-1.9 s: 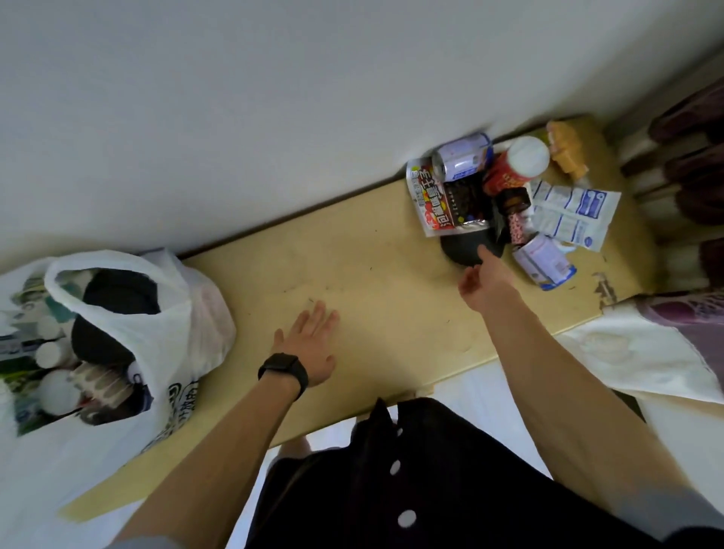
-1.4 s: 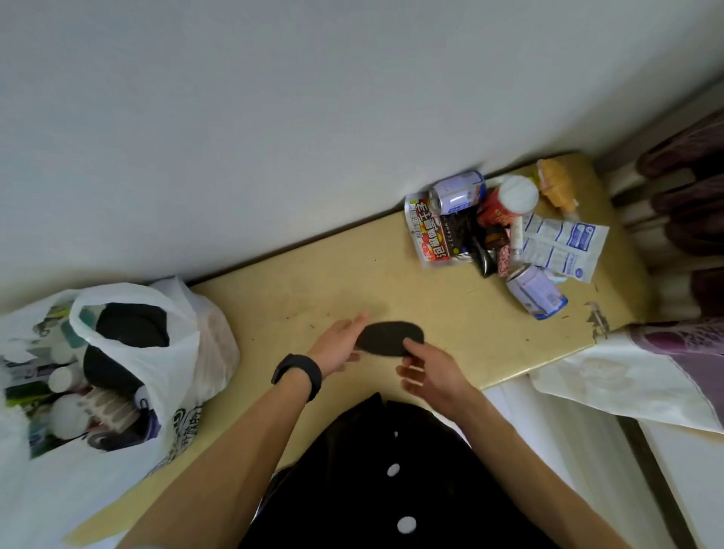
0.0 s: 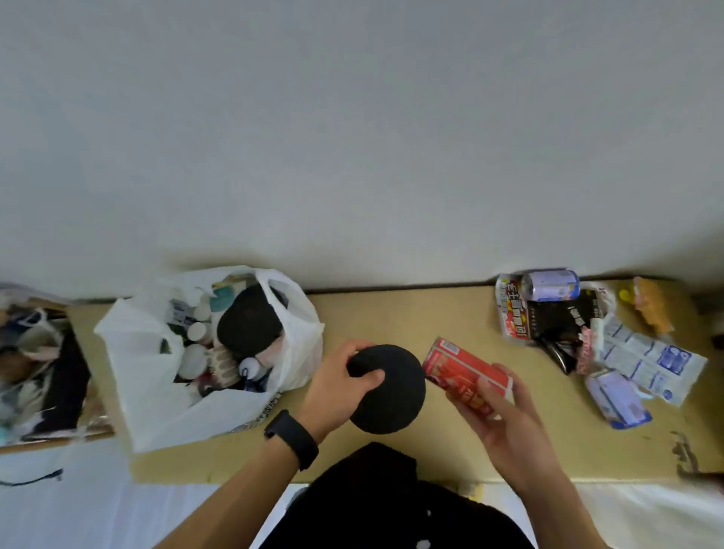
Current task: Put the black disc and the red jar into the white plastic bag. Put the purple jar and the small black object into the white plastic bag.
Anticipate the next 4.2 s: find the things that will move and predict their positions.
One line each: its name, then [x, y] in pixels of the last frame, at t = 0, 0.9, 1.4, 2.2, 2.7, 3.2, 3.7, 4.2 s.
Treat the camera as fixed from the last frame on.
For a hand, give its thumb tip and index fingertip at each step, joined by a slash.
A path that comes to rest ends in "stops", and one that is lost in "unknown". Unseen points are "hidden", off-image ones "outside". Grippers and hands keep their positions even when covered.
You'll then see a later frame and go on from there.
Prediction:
black disc: [387, 388] [240, 337] stops
red jar with white lid: [467, 378] [223, 396] [162, 365] [182, 402] [195, 403] stops
white plastic bag: [213, 357] [253, 344] [236, 347] [215, 357] [225, 359] stops
left hand: [384, 369]/[380, 348] [146, 369]/[161, 322] [77, 420]/[101, 365] [77, 403]/[79, 358] [129, 378]/[111, 336] [217, 345]/[211, 291] [432, 363]/[449, 327] [424, 396]/[427, 359]
right hand: [482, 381]/[486, 367] [198, 421]/[224, 370] [132, 389]/[143, 338] [158, 422]/[161, 377] [235, 369]/[238, 336] [292, 359]/[299, 323] [494, 413]/[513, 384] [531, 347]/[561, 328]

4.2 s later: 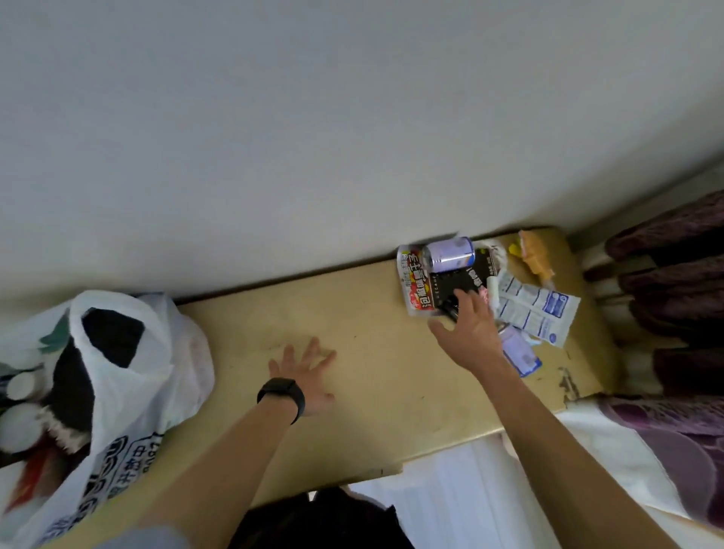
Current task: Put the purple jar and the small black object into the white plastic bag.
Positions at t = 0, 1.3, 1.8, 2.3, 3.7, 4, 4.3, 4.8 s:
purple can: [449, 254] [347, 380] [284, 407] [283, 430] [27, 482] [38, 492] [33, 509] [33, 509]
small black jar: hidden hidden [463, 300] [466, 308] outside outside outside outside
white plastic bag: [85, 408] [85, 408] [85, 408] [85, 408] [85, 408] [85, 408] [72, 430] [50, 442]
left hand: [333, 392]/[334, 350] [369, 390]/[357, 357] [308, 411]/[292, 382] [305, 437]/[289, 404] outside/[24, 458] [28, 500]/[7, 506] outside/[10, 452] outside
right hand: [431, 321]/[459, 295] [356, 358]/[345, 378] [460, 317]/[459, 295] [468, 317]/[465, 305] [117, 536]/[122, 519] [76, 521]/[65, 525] [42, 519]/[23, 535] outside/[28, 475]

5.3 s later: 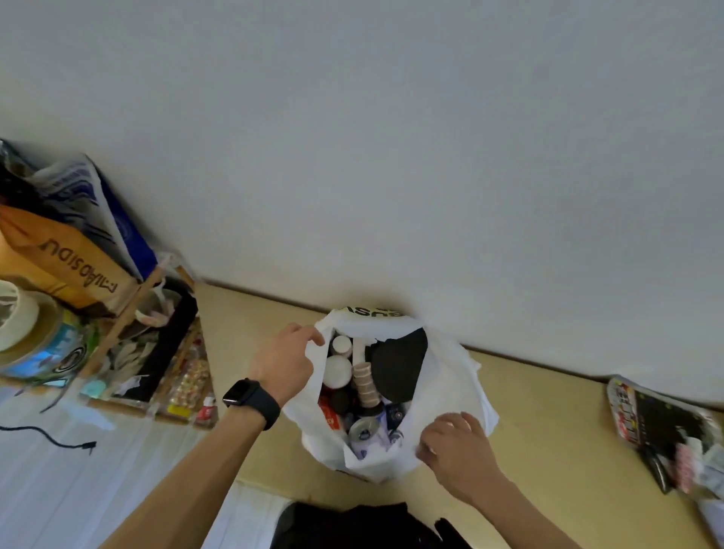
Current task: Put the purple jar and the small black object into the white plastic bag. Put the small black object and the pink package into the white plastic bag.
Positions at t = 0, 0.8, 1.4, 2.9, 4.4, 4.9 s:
slim glossy black object: [656, 469] [656, 469] [656, 469] [614, 460] [401, 386] [347, 403]
pink patterned package: [684, 467] [684, 467] [684, 467] [684, 467] [541, 451] [405, 410]
white plastic bag: [387, 393] [396, 395] [391, 378] [391, 378] [391, 378] [388, 394]
left hand: [292, 358]/[322, 340] [348, 338]/[347, 300] [590, 403]/[599, 375] [631, 449]/[615, 448] [411, 379]/[402, 380] [283, 404]/[310, 377]
right hand: [418, 460]/[429, 468] [430, 425]/[418, 412] [626, 473]/[627, 452] [620, 456]/[617, 462] [538, 417]/[542, 459] [407, 424]/[406, 435]

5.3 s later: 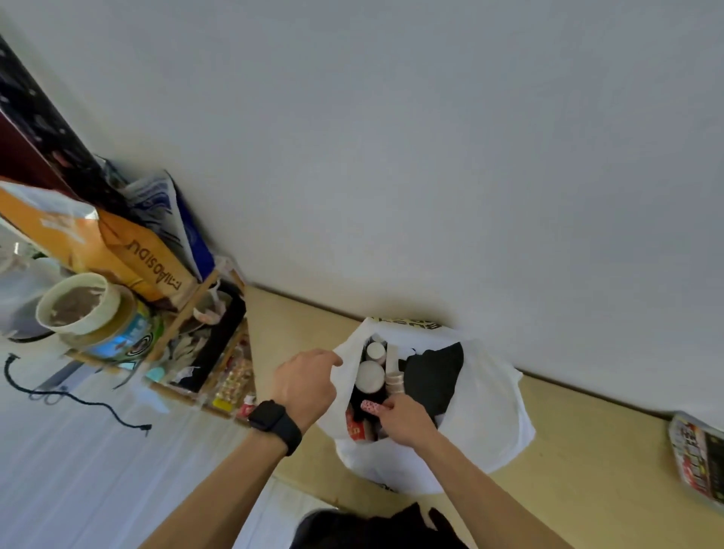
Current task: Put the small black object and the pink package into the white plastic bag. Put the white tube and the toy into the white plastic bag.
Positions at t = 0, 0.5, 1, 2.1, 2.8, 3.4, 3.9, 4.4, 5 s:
pink patterned package: [373, 408] [384, 419] hidden hidden hidden hidden hidden hidden [392, 418]
white tube: outside outside outside outside [703, 478] [618, 444] [607, 455] [601, 447] [582, 507]
white plastic bag: [421, 404] [427, 404] [414, 390] stops
left hand: [317, 371]/[343, 348] [335, 371]/[363, 349] [435, 369]/[444, 343] [605, 511]/[603, 475] outside [651, 446]/[633, 442] [632, 459]/[614, 448] [631, 453]/[610, 452] [624, 498]/[608, 498]
right hand: [368, 407]/[379, 424] [396, 419]/[384, 404] [509, 437]/[502, 418] outside outside/[719, 500] outside outside outside [676, 548]/outside

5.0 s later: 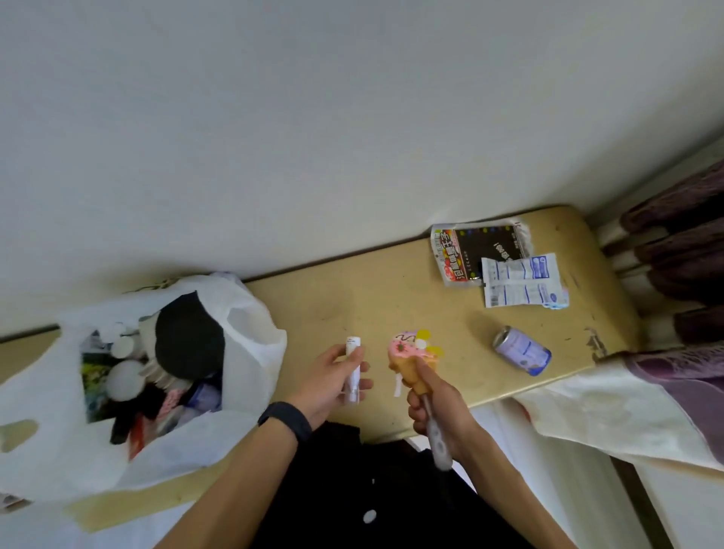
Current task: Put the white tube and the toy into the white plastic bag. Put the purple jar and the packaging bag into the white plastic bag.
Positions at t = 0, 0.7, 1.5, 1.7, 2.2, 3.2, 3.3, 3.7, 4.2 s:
white tube: [353, 369] [52, 400] [121, 384] [131, 381] stops
orange and pink toy: [416, 374] [123, 408] [159, 337] stops
purple can: [521, 350] [521, 350] [521, 350] [521, 350] [521, 350] [511, 331] [494, 333] [441, 316] [396, 308]
white plastic bag: [153, 385] [153, 385] [152, 392] [182, 377] [174, 364] stops
left hand: [367, 348]/[365, 351] [89, 380]/[99, 389] [94, 403]/[101, 358] [31, 437]/[40, 403] [236, 294]/[235, 248] [419, 341]/[403, 325] [441, 333]/[422, 322] [467, 304]/[455, 309] [415, 290]/[407, 294]
right hand: [415, 358]/[402, 381] [209, 373]/[269, 319] [181, 319]/[193, 347] [211, 316]/[217, 323] [318, 351]/[321, 323] [506, 342]/[528, 323] [484, 342]/[505, 333] [458, 327]/[465, 306] [532, 279]/[557, 272]

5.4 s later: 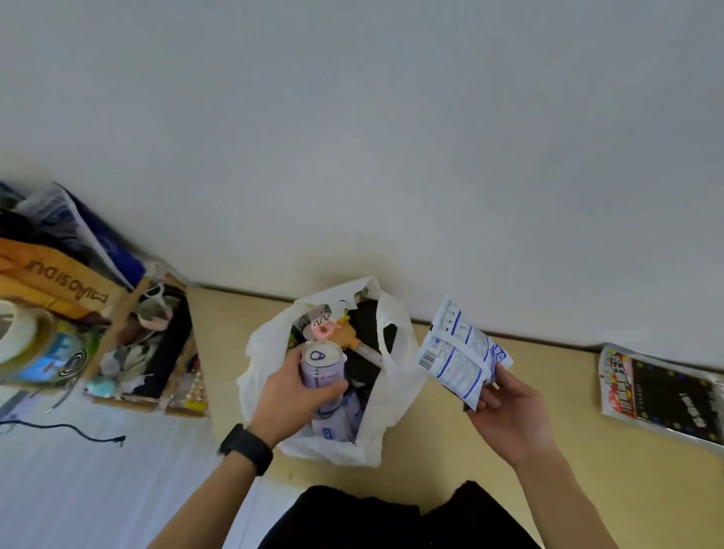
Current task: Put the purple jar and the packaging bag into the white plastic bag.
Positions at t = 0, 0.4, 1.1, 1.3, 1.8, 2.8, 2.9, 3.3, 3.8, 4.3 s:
purple can: [324, 376] [360, 379] [380, 386] [353, 378] [346, 377] [365, 409] stops
white and blue packaging bag: [462, 354] [453, 372] [457, 382] [391, 378] [466, 309] [340, 366] [341, 381] [364, 371] stops
left hand: [345, 384]/[322, 351] [377, 399]/[359, 369] [403, 411]/[389, 379] [375, 388]/[366, 375] [360, 388]/[346, 364] [226, 356]/[241, 336] [245, 342]/[255, 326] [245, 307]/[270, 292] [281, 319]/[287, 304] [421, 304]/[430, 272]
right hand: [491, 367]/[479, 359] [483, 385]/[472, 375] [480, 393]/[463, 381] [407, 375]/[391, 373] [437, 356]/[437, 342] [363, 338]/[366, 344] [351, 346]/[350, 356] [408, 326]/[421, 321] [425, 332]/[419, 319] [487, 341]/[488, 321]

